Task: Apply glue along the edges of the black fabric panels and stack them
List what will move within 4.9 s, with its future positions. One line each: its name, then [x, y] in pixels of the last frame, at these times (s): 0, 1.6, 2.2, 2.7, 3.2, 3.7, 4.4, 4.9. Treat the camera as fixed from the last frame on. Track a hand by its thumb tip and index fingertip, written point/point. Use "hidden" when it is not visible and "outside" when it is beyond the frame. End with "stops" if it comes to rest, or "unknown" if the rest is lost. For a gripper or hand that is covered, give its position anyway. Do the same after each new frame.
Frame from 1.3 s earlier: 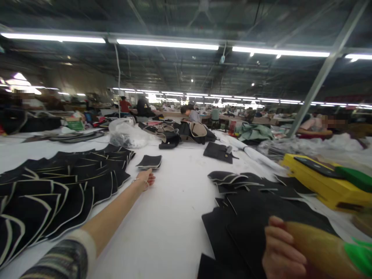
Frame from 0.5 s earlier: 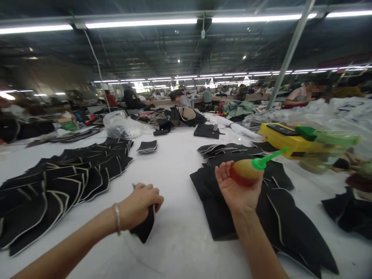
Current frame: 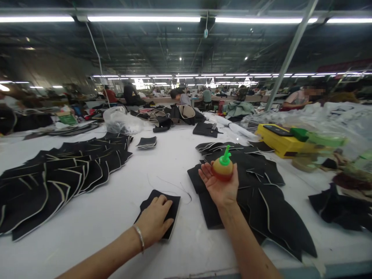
glue squeeze bottle with green nozzle: [223, 167] hidden [214, 169] [222, 185] [217, 189] [199, 191] [196, 193] [197, 194]
black fabric panel: [160, 213] [168, 208] [165, 211] [157, 213] [156, 209] [158, 210] stops
left hand: [170, 216]/[174, 203] outside [162, 228]/[161, 209] [172, 220]/[171, 210] [169, 209]/[173, 203] [169, 206]/[176, 199] stops

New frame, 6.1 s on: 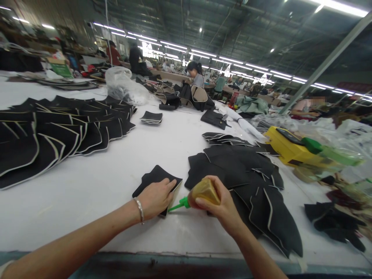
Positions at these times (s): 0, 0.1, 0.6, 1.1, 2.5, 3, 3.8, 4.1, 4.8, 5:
glue squeeze bottle with green nozzle: [203, 195] [204, 193] [209, 188] [210, 184] [255, 165] [262, 163] [273, 159] [269, 159] [267, 161] [266, 160]
black fabric panel: [157, 188] [157, 188] [157, 188] [158, 187] [160, 187] [152, 127] [152, 116] stops
black fabric panel: hidden hidden hidden hidden hidden hidden [205, 184] [207, 200] [212, 240] [212, 241]
left hand: [173, 191]/[177, 181] [172, 191]/[177, 181] [172, 190]/[178, 181] [172, 190]/[178, 181] [150, 180]/[147, 175] [145, 120]/[143, 123] [202, 165]/[197, 158] [201, 183]/[200, 174] [210, 238]/[206, 229] [204, 240]/[203, 236]
right hand: [198, 196]/[204, 180] [198, 196]/[204, 180] [201, 188]/[209, 173] [201, 187]/[211, 173] [265, 161]/[249, 155] unknown

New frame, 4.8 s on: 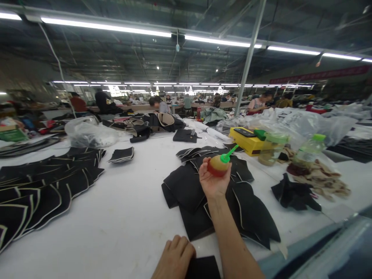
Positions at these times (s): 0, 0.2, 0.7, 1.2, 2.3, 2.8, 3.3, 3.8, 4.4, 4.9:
glue squeeze bottle with green nozzle: [219, 165] [217, 165] [206, 167] [183, 190] [173, 208] [162, 212] [160, 213] [162, 211] [164, 213] [163, 216]
black fabric panel: [201, 269] [196, 271] [127, 247] [122, 246] [115, 241] [113, 242] [113, 242] [114, 243] stops
left hand: [197, 268]/[193, 259] [188, 273]/[187, 269] [124, 262]/[136, 247] [142, 246]/[141, 232] [135, 234]/[143, 231] [133, 233]/[144, 226] [133, 235]/[144, 226] [133, 235]/[143, 225] stops
right hand: [230, 161]/[211, 159] [230, 161]/[211, 159] [215, 162]/[202, 160] [183, 187]/[183, 182] [163, 215]/[176, 194] [153, 221]/[162, 197] [151, 220]/[160, 198] [152, 216]/[163, 197] [153, 216]/[166, 200] [153, 223]/[165, 207]

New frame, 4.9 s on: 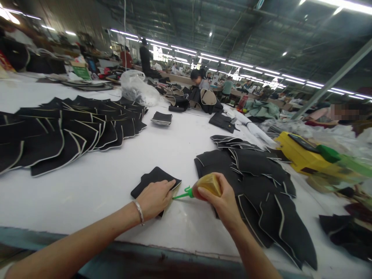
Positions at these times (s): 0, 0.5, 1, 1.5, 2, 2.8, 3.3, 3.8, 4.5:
glue squeeze bottle with green nozzle: [208, 188] [204, 194] [206, 191] [208, 190] [245, 174] [245, 160] [272, 162] [270, 161] [284, 165]
black fabric panel: [156, 188] [157, 187] [157, 187] [156, 189] [160, 192] [182, 144] [169, 129] [161, 119] [161, 119]
left hand: [171, 189]/[177, 182] [171, 189]/[176, 181] [172, 190]/[177, 183] [172, 189]/[177, 182] [159, 180]/[157, 171] [179, 132]/[179, 132] unknown
right hand: [199, 189]/[208, 180] [195, 197]/[203, 185] [198, 194]/[207, 181] [200, 190]/[210, 178] [255, 164]/[241, 161] [253, 155]/[239, 151] [276, 167]/[252, 151] [276, 167]/[253, 150] [300, 165]/[273, 151]

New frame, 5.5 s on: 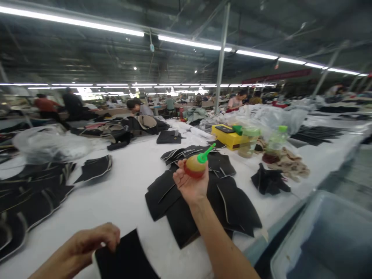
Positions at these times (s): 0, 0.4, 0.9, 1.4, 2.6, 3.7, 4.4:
glue squeeze bottle with green nozzle: [196, 166] [176, 173] [155, 206] [153, 222] [135, 226] [143, 225] [139, 239]
black fabric panel: [125, 260] outside outside [84, 278] outside outside outside
left hand: [109, 253]/[108, 256] outside/[106, 253] outside/[106, 265] outside/[108, 273] [98, 274]/[116, 256] [100, 272]/[116, 246] [100, 274]/[115, 248]
right hand: [200, 162]/[182, 162] [186, 165]/[166, 170] [157, 200]/[156, 195] [146, 225]/[156, 206] [123, 239]/[135, 209] [130, 231]/[146, 211] [126, 241]/[141, 221]

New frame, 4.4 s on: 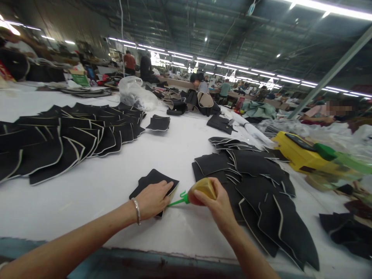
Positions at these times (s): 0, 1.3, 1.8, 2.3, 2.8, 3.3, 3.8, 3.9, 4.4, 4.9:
glue squeeze bottle with green nozzle: [202, 192] [207, 186] [204, 192] [206, 197] [259, 156] [264, 164] [264, 166] [265, 166] [267, 166] [271, 164]
black fabric panel: [154, 191] [154, 190] [155, 190] [156, 191] [155, 190] [167, 131] [160, 124] [159, 125] [160, 131] [164, 133]
left hand: [168, 194]/[174, 185] [168, 194]/[174, 185] [167, 194]/[174, 183] [166, 195]/[173, 182] [144, 179]/[141, 174] [153, 132]/[149, 133] [152, 123]/[153, 125] [152, 127]/[152, 129] [156, 136]/[156, 139] [214, 182]/[214, 161]
right hand: [195, 187]/[203, 181] [200, 186]/[208, 177] [197, 192]/[204, 182] [202, 192]/[200, 189] [270, 155]/[252, 146] [270, 163]/[252, 155] [270, 164]/[250, 157] [270, 164]/[250, 157] [277, 162]/[254, 155] [285, 162]/[263, 153]

